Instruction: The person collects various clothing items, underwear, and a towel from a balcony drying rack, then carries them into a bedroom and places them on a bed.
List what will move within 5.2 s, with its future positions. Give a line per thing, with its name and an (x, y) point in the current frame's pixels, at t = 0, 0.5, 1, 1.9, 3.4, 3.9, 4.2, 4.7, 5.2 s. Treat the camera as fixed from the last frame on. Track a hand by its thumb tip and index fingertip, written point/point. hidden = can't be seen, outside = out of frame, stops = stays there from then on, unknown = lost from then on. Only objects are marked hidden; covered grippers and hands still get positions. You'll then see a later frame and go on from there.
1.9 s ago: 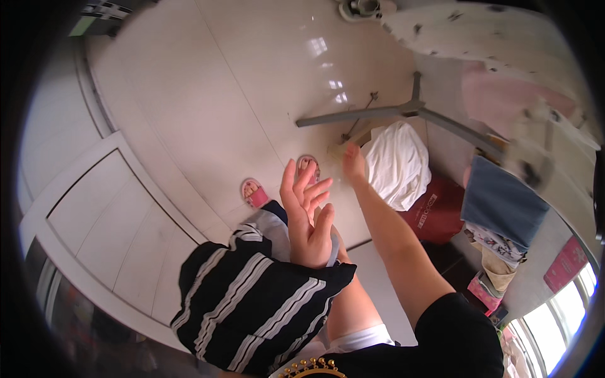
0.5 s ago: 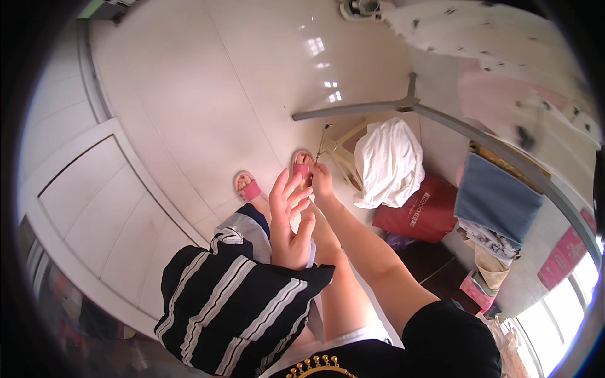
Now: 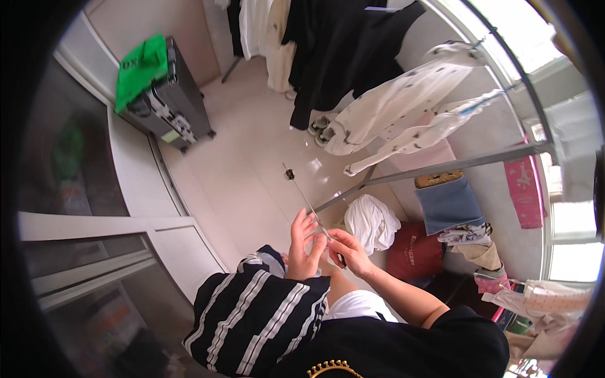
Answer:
metal clip trouser hanger: (312, 210) (408, 124) (425, 47) (442, 18) (439, 8) (439, 8) (439, 8) hidden hidden
bundle of clothes with black-and-white striped garment: (255, 312) (261, 280) (254, 147) (290, 15) (282, 19) (345, 84) (378, 227) (411, 337) (461, 322)
left hand: (324, 238)/(303, 210) (398, 182)/(385, 136) (423, 101)/(406, 56) (424, 35)/(428, 19) (402, 39)/(412, 18) (472, 158)/(496, 128) (469, 303)/(502, 275) outside/(461, 377) (475, 359)/(492, 349)
right hand: (331, 239)/(321, 237) (401, 167)/(386, 154) (418, 66)/(405, 55) (445, 28)/(438, 23) (441, 65)/(427, 57) (505, 191)/(497, 169) (480, 324)/(486, 301) outside outside/(475, 373)

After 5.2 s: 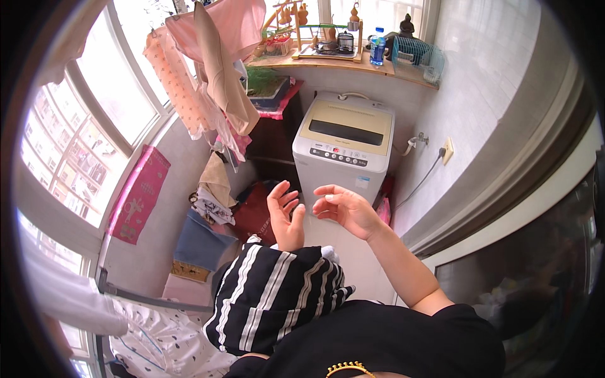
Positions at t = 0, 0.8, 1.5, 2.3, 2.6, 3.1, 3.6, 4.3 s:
bundle of clothes with black-and-white striped garment: (274, 295) (256, 253) (259, 198) (224, 201) (214, 176) (214, 164) (219, 163) (218, 207)
beige underwear: (223, 76) (223, 76) (223, 76) (267, 64) (256, 63) (258, 56) (260, 71) (229, 119)
round metal peg hanger with pink laundry: (208, 43) (208, 43) (208, 43) (200, 45) (202, 37) (197, 29) (201, 19) (196, 29)
left hand: (303, 208)/(285, 185) (262, 177)/(251, 161) (279, 127)/(257, 106) (253, 124)/(242, 109) (259, 91)/(237, 77) (258, 71)/(243, 61) (257, 76)/(250, 68) (225, 120)/(223, 114)
right hand: (333, 196)/(319, 194) (287, 163)/(274, 158) (256, 87)/(249, 64) (279, 54)/(267, 47) (275, 57)/(260, 52) outside outside (218, 23)/(206, 33)

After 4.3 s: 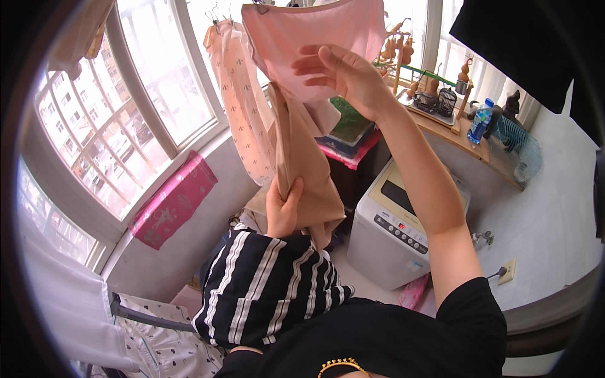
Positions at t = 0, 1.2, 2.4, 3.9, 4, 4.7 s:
bundle of clothes with black-and-white striped garment: (267, 286) (264, 290) (267, 279) (268, 272) (268, 271) (263, 264)
beige underwear: (304, 175) (298, 214) (295, 197) (319, 213) (321, 211) (326, 206)
pale pink ribbed undergarment: (321, 115) (321, 115) (321, 115) (306, 127) (307, 125) (315, 130)
round metal peg hanger with pink laundry: (288, 43) (296, 55) (280, 48) (292, 35) (292, 33) (274, 30)
left hand: (300, 180)/(298, 168) (292, 190)/(276, 172) (286, 164)/(265, 146) (304, 171)/(300, 161) (306, 170)/(302, 162) (315, 167)/(312, 155)
right hand: (328, 48)/(302, 52) (339, 131)/(346, 110) (294, 148)/(286, 126) (309, 27)/(306, 20) (307, 21)/(305, 17) outside/(282, 9)

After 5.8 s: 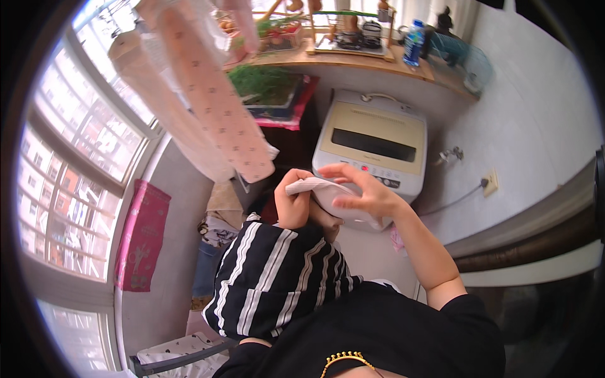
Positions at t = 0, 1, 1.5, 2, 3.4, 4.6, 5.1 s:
bundle of clothes with black-and-white striped garment: (274, 279) (418, 291) (445, 264) (456, 256) (509, 247) (566, 293) hidden
beige underwear: (324, 225) (475, 286) (482, 284) hidden (526, 287) hidden hidden
pale pink ribbed undergarment: (340, 198) (494, 285) (496, 290) (501, 278) (517, 309) (561, 326) hidden
white-framed glass door: (539, 317) (549, 324) (568, 308) (575, 291) outside hidden hidden
left hand: (309, 180)/(312, 181) (489, 252)/(506, 235) (502, 261)/(514, 244) (505, 252)/(512, 248) (520, 315)/(523, 323) unknown
right hand: (335, 201)/(326, 173) (488, 255)/(487, 255) (512, 259)/(503, 257) (517, 253)/(505, 266) (488, 316)/(494, 315) (544, 339)/(538, 346) (506, 360)/(499, 364)

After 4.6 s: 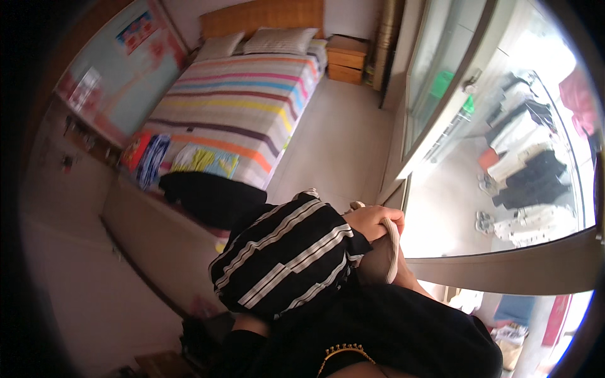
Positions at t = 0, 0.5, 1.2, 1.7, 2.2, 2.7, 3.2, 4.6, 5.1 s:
bundle of clothes with black-and-white striped garment: (284, 255) (318, 201) (372, 188) (378, 186) (398, 201) (406, 225) (391, 183) (361, 186) (306, 272)
beige underwear: (357, 206) (395, 169) (446, 215) (444, 243) (440, 277) hidden hidden (419, 178) (372, 189)
pale pink ribbed undergarment: (380, 255) (396, 233) (400, 272) (396, 272) (366, 315) (338, 334) (371, 320) (404, 209) (369, 224)
white-framed glass door: (492, 180) (492, 210) (480, 202) (478, 190) (491, 250) (491, 293) (492, 212) stops
left hand: (388, 232)/(395, 232) (428, 202)/(411, 211) (433, 259)/(434, 254) (427, 263)/(433, 263) (399, 319)/(407, 318) (379, 354)/(386, 355) (428, 329)/(415, 327) (428, 158)/(427, 146) (340, 184)/(343, 177)
right hand: (371, 238)/(369, 228) (401, 249)/(407, 250) (425, 242)/(414, 228) (428, 256)/(418, 236) (403, 302)/(404, 281) (396, 315)/(407, 318) (386, 308)/(376, 307) (405, 185)/(396, 179) (379, 191)/(346, 201)

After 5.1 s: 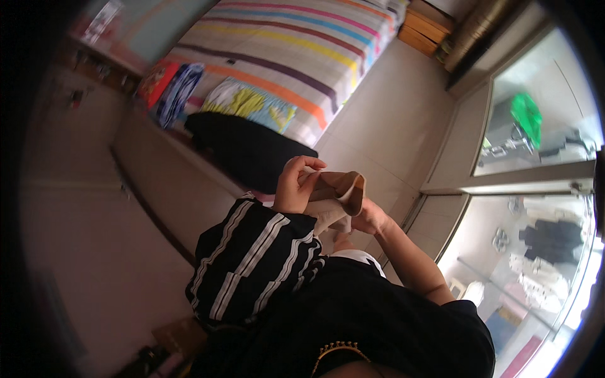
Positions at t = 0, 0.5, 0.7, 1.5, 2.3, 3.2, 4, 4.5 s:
bundle of clothes with black-and-white striped garment: (253, 263) (199, 308) (167, 315) (104, 236) (91, 142) (103, 112) (159, 151) (195, 117)
beige underwear: (333, 198) (258, 227) (222, 220) (164, 151) (161, 91) (171, 86) stops
pale pink ribbed undergarment: (340, 225) (282, 250) (253, 233) (175, 172) (166, 112) hidden (183, 86) (183, 86)
left hand: (316, 173)/(320, 166) (232, 210)/(231, 205) (188, 223)/(186, 216) (129, 172)/(129, 169) (125, 98)/(126, 95) (160, 77)/(161, 75) (178, 144)/(183, 144) (189, 120)/(194, 121)
right hand: (357, 193)/(328, 189) (249, 242)/(246, 225) (221, 226)/(218, 208) (161, 148)/(164, 144) (165, 79)/(174, 74) (114, 154)/(128, 139) (158, 174)/(169, 160) (217, 127)/(245, 107)

